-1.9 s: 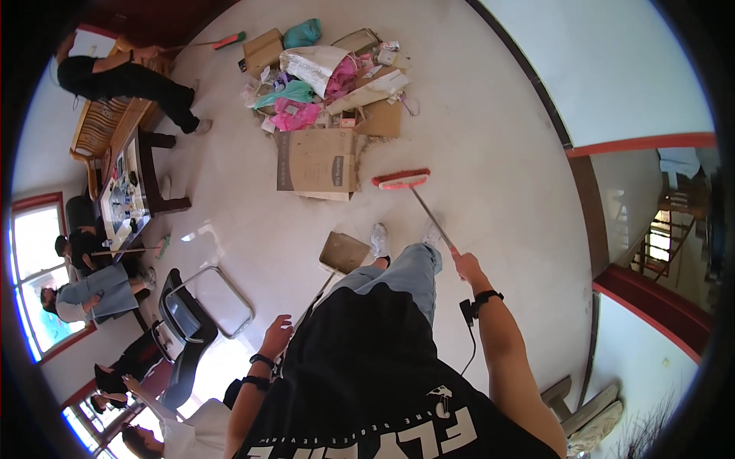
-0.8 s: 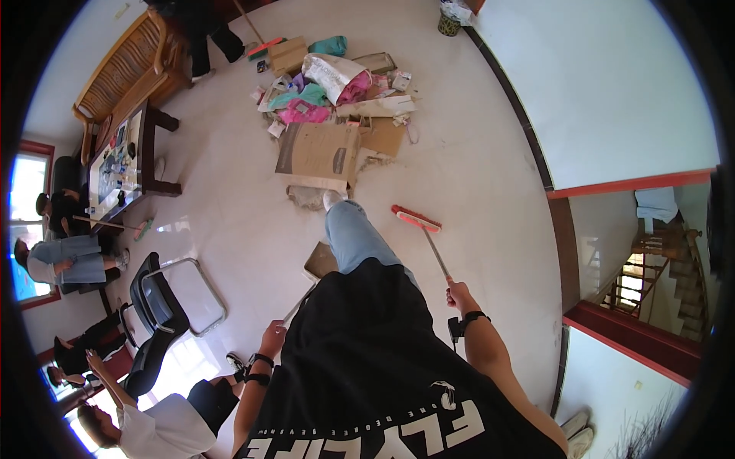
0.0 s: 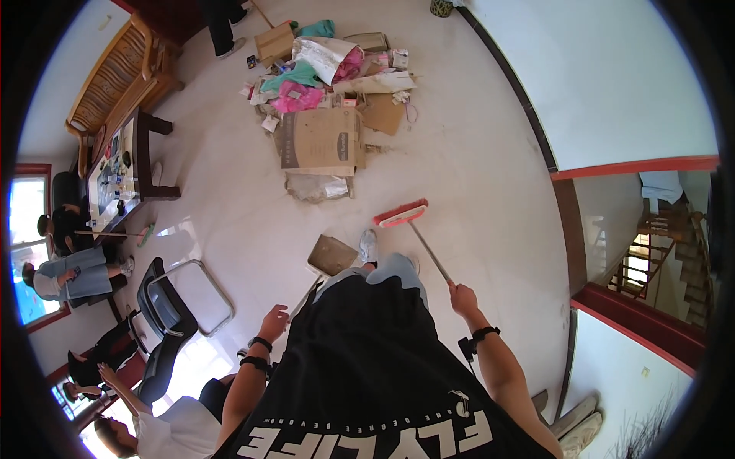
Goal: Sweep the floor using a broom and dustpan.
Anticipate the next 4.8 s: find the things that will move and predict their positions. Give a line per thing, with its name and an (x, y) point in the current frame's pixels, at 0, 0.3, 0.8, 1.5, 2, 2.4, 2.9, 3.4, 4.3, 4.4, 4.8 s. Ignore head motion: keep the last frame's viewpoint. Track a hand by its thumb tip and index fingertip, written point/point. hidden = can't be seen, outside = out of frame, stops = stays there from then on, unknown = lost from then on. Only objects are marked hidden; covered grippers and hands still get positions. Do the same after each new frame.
red broom with metal handle: (405, 217) (391, 195) (387, 171) (395, 199) (391, 176) (401, 198) (379, 183) (357, 198) (361, 225) (357, 226) (381, 219)
long-handled brown dustpan: (331, 257) (331, 257) (331, 257) (331, 257) (331, 257) (331, 257) (347, 238) (307, 252) (293, 288) (284, 285) (292, 257)
left hand: (287, 313)/(288, 306) (288, 314)/(289, 307) (278, 318)/(278, 310) (276, 314)/(276, 307) (274, 309)/(276, 301) (285, 291)/(284, 285) (289, 320)/(287, 313) (284, 314)/(281, 316) (298, 354)/(303, 360) (291, 353)/(297, 359) (280, 342)/(286, 349)
right hand: (451, 283)/(458, 293) (432, 271)/(438, 277) (415, 232)/(418, 241) (421, 271)/(424, 273) (421, 243)/(423, 252) (439, 274)/(437, 269) (413, 239)/(418, 249) (423, 256)/(430, 269) (424, 268)/(438, 279) (421, 271)/(434, 280) (434, 280)/(443, 285)

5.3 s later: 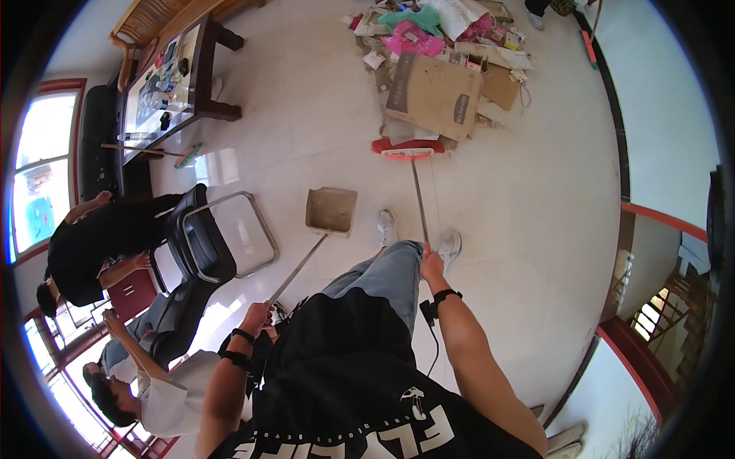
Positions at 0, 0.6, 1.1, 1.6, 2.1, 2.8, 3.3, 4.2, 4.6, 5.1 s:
red broom with metal handle: (411, 153) (405, 188) (415, 152) (415, 180) (428, 155) (425, 209) (450, 246) (442, 244) (444, 251) (456, 273)
long-handled brown dustpan: (331, 212) (312, 232) (314, 234) (313, 225) (336, 220) (309, 230) (322, 224) (330, 222) stops
left hand: (269, 301)/(273, 311) (263, 308)/(267, 318) (259, 313)/(264, 323) (262, 304)/(266, 312) (266, 300)/(272, 310) (264, 288)/(264, 293) (267, 275)/(266, 278) (271, 268)/(277, 270) (265, 270)/(269, 270) (267, 277)/(258, 271)
right hand: (423, 246)/(427, 256) (430, 297)/(434, 304) (427, 239)/(430, 250) (435, 295)/(437, 302) (438, 239)/(440, 250) (438, 316)/(439, 324) (442, 334)/(441, 344) (452, 323)/(442, 337) (453, 318)/(448, 331) (462, 331)/(456, 338)

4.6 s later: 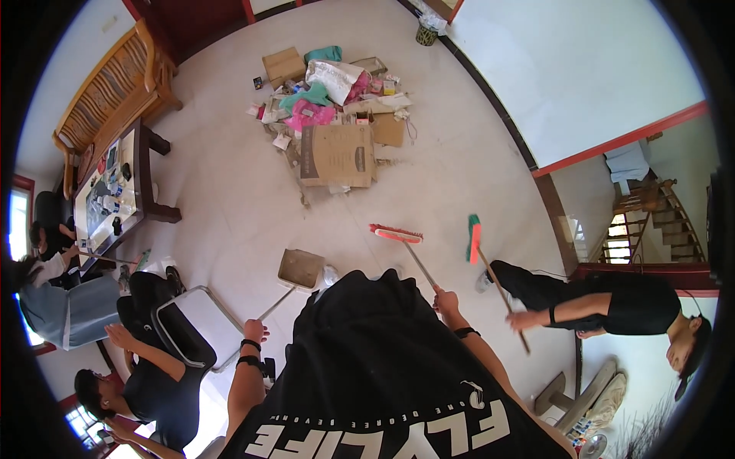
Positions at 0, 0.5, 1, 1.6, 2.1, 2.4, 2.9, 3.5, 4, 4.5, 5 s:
red broom with metal handle: (400, 236) (418, 252) (428, 256) (391, 244) (370, 259) (372, 251) (346, 225) (330, 187) (341, 200) (350, 204) (343, 189)
long-handled brown dustpan: (301, 271) (300, 271) (298, 272) (301, 272) (303, 276) (304, 271) (309, 258) stops
left hand: (258, 320)/(262, 321) (263, 325)/(252, 324) (256, 327)/(251, 324) (268, 332)/(262, 326) (272, 337)/(266, 330) (274, 336)/(265, 326) (263, 362)/(255, 351) (255, 373)/(248, 362) (261, 361)/(255, 351) (258, 358)/(252, 347) (257, 356)/(251, 345)
right hand: (435, 286)/(437, 298) (449, 295)/(447, 303) (456, 296)/(456, 305) (434, 284)/(438, 298) (421, 296)/(427, 308) (422, 305)/(430, 312) (392, 284)/(394, 282) (362, 242)/(366, 252) (392, 279)/(398, 284) (387, 272)/(390, 272) (384, 256)/(390, 265)

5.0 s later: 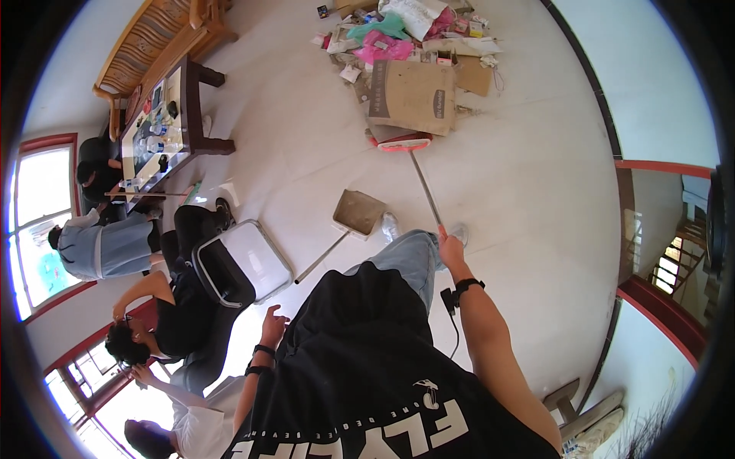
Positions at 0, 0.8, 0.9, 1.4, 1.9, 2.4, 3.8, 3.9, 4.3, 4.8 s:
red broom with metal handle: (407, 146) (426, 179) (427, 175) (471, 117) (432, 89) (462, 102) (457, 98) (483, 117) (500, 222) (422, 195)
long-handled brown dustpan: (358, 215) (339, 221) (336, 221) (337, 222) (337, 227) (332, 202) (357, 105) (347, 118) (331, 192) (332, 195)
left hand: (284, 320)/(280, 306) (298, 272)/(298, 270) (303, 271)/(303, 274) (312, 274)/(314, 277) (324, 284)/(326, 283) (322, 274)/(322, 278) (319, 251)/(322, 257) (321, 261)/(324, 266) (318, 265)/(320, 268) (315, 253)/(315, 257)
right hand: (441, 233)/(445, 242) (487, 295)/(478, 301) (493, 297)/(485, 303) (500, 298)/(503, 316) (498, 254)/(496, 274) (512, 261)/(518, 274) (507, 245)/(512, 251) (520, 256)/(524, 264) (514, 311)/(514, 316) (477, 273)/(479, 282)

